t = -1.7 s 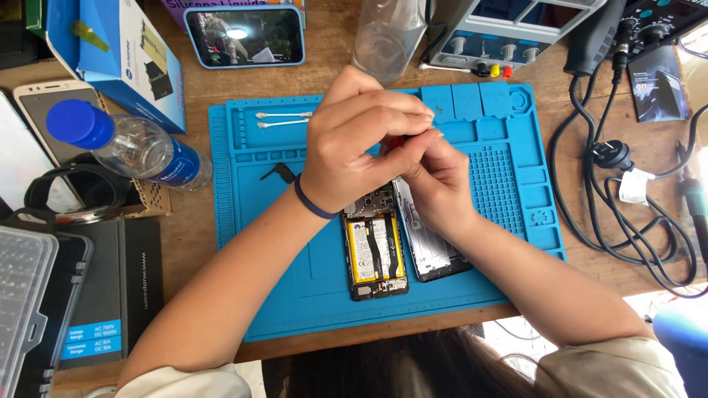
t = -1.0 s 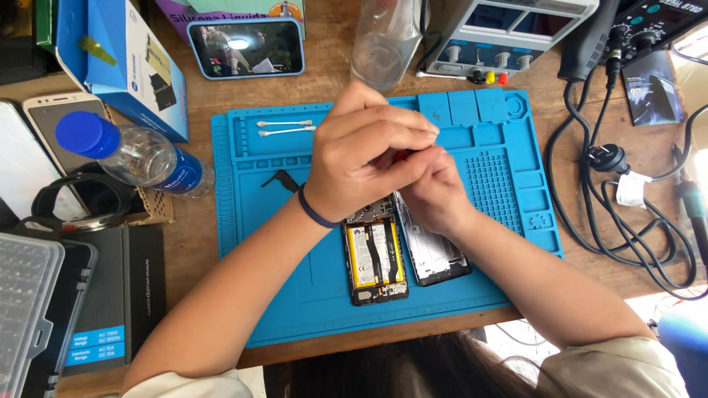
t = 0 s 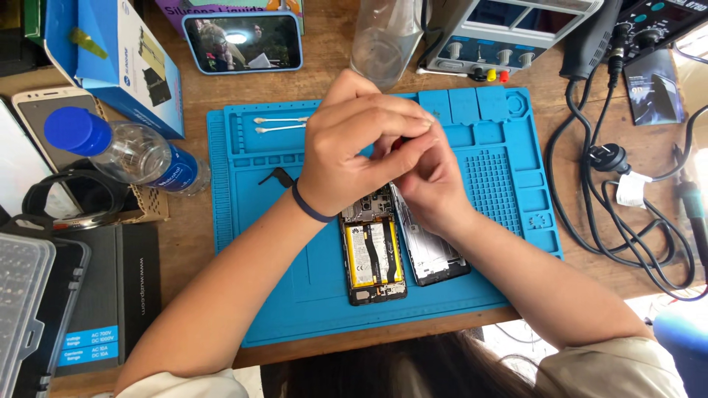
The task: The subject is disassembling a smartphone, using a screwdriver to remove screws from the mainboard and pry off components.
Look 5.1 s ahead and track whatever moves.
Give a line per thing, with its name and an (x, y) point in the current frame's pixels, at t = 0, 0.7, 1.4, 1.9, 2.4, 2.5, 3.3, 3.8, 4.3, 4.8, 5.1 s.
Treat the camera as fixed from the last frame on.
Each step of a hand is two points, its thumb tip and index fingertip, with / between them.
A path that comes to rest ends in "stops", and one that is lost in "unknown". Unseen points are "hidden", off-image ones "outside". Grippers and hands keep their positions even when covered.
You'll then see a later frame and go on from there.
red and black precision screwdriver: hidden (399, 146) (400, 148) (401, 149) (395, 140) (395, 141) (394, 136) (392, 134) (395, 135) (405, 141) (411, 138)
left hand: (432, 133)/(426, 131) (436, 139)/(426, 131) (439, 144)/(432, 137) (435, 142)/(428, 137) (426, 130)/(417, 126) (429, 129)/(421, 124) (425, 127)/(414, 123) (422, 123)/(412, 123) (426, 127)/(417, 123) (424, 128)/(445, 109) (365, 152)/(377, 159)
right hand: (402, 182)/(399, 118) (378, 165)/(401, 137) (402, 159)/(389, 157) (410, 152)/(390, 161) (395, 161)/(392, 148) (380, 170)/(401, 137) (386, 170)/(383, 141) (390, 167)/(396, 149) (391, 162)/(400, 136) (395, 168)/(389, 152) (388, 160)/(388, 151)

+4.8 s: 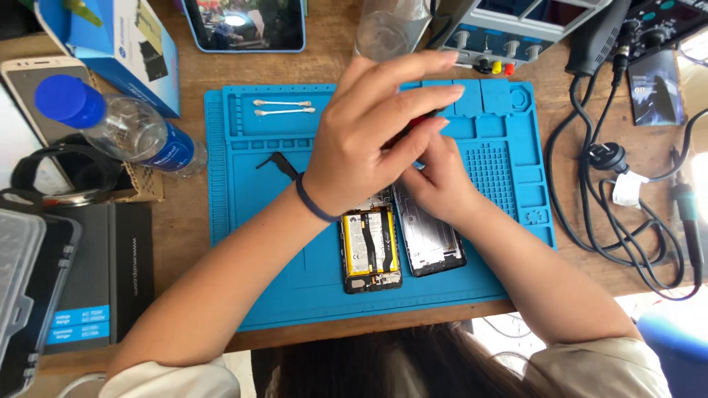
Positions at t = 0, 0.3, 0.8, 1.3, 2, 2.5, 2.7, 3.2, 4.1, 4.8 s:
red and black precision screwdriver: (412, 126) (417, 124) (420, 120) (426, 113) (421, 116) (431, 110) (460, 101) (604, 117) (637, 175) (479, 125)
left hand: (435, 110)/(458, 92) (371, 135)/(383, 142) (355, 197)/(359, 188) (354, 200)/(354, 194) (354, 200)/(353, 195) (355, 200)/(354, 194) (358, 201)/(358, 193) (359, 198)/(360, 187) (357, 200)/(360, 185) (355, 203)/(358, 182)
right hand: (398, 155)/(394, 139) (392, 146)/(392, 137) (394, 142)/(395, 130) (404, 127)/(402, 118) (397, 135)/(396, 126) (411, 125)/(408, 116) (439, 113)/(440, 103) (586, 120)/(580, 115) (619, 173)/(615, 172) (450, 143)/(449, 132)

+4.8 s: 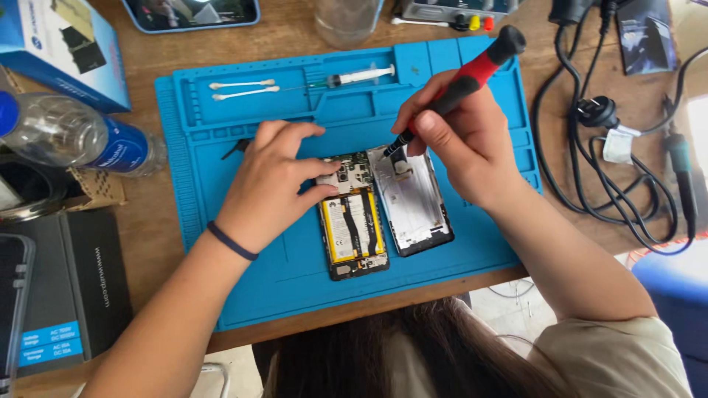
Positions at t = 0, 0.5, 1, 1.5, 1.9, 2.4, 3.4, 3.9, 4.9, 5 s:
red and black precision screwdriver: (455, 94) (435, 109) (434, 125) (443, 120) (438, 119) (430, 124) (413, 123) (406, 134) hidden hidden
left hand: (334, 189)/(335, 166) (327, 199)/(321, 166) (327, 198)/(317, 161) (328, 200)/(320, 163) (332, 208)/(325, 171) (332, 209)/(323, 169) (331, 207)/(326, 169) (406, 119)/(419, 104) (427, 101)/(407, 119) (429, 101)/(420, 107)
right hand: (424, 117)/(422, 105) (414, 129)/(411, 117) (412, 142)/(409, 128) (415, 144)/(419, 125) (412, 145)/(409, 126) (399, 147)/(399, 135) (385, 144)/(377, 136) (381, 148)/(397, 135) (411, 119)/(428, 99) (413, 124)/(427, 98)

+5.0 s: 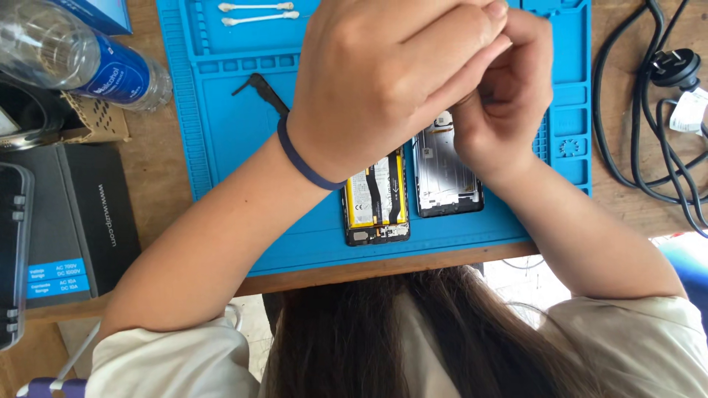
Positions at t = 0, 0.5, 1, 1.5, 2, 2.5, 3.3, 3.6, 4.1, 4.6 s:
red and black precision screwdriver: hidden hidden hidden (426, 64) (433, 25) (436, 19) (435, 28) stops
left hand: (497, 17)/(479, 30) outside outside/(486, 4) (484, 3)/outside outside outside outside outside outside outside
right hand: (459, 60)/(481, 25) (440, 68)/(468, 30) (450, 78)/(460, 53) (438, 76)/(457, 17) (442, 79)/(470, 6) (417, 65)/(446, 10) (411, 75)/(454, 10) (421, 79)/outside (415, 69)/(463, 9) (434, 57)/outside

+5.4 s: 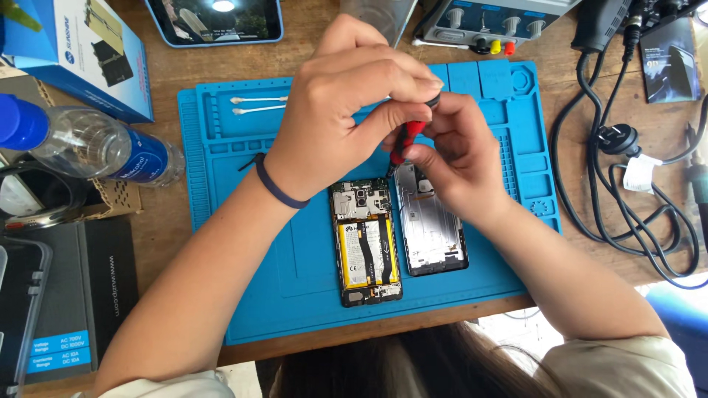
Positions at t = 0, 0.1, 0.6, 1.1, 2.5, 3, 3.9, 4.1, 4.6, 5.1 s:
red and black precision screwdriver: (409, 133) (410, 133) (413, 135) (409, 133) (409, 133) (427, 120) (434, 118) (438, 113) (496, 100) (607, 120)
left hand: (433, 102)/(431, 100) (434, 101)/(430, 100) (441, 107)/(437, 105) (433, 105)/(426, 100) (434, 108)/(433, 98) (429, 112)/(451, 55) (320, 222)/(323, 177) (319, 224)/(323, 175) (314, 220)/(313, 184) (310, 218)/(301, 202)
right hand: (409, 155)/(419, 114) (410, 156)/(420, 104) (395, 164)/(427, 110) (410, 148)/(424, 109) (402, 153)/(406, 121) (400, 148)/(415, 123) (405, 142)/(416, 118) (408, 140)/(417, 116) (464, 125)/(474, 106) (575, 129)/(586, 115)

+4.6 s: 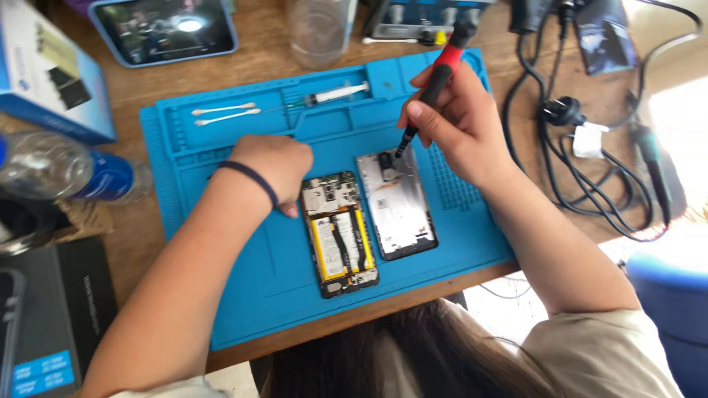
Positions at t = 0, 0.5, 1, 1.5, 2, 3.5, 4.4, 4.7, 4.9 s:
red and black precision screwdriver: (438, 81) (542, 89) (588, 118) (590, 117) (570, 115) (553, 113) (560, 112) (569, 111) (572, 109)
left hand: (290, 217)/(287, 183) (286, 215)/(275, 201) (287, 217)/(275, 202) (284, 217)/(276, 201) (285, 216)/(275, 201) (454, 196)/(479, 185) (451, 185)/(482, 179) (451, 186)/(484, 179) (441, 189)/(475, 182)
right hand: (413, 107)/(420, 88) (516, 101)/(524, 87) (561, 126)/(570, 113) (564, 125)/(571, 113) (547, 122)/(552, 109) (540, 117)/(541, 106) (543, 119)/(548, 108) (550, 117)/(554, 106) (555, 115)/(559, 105)

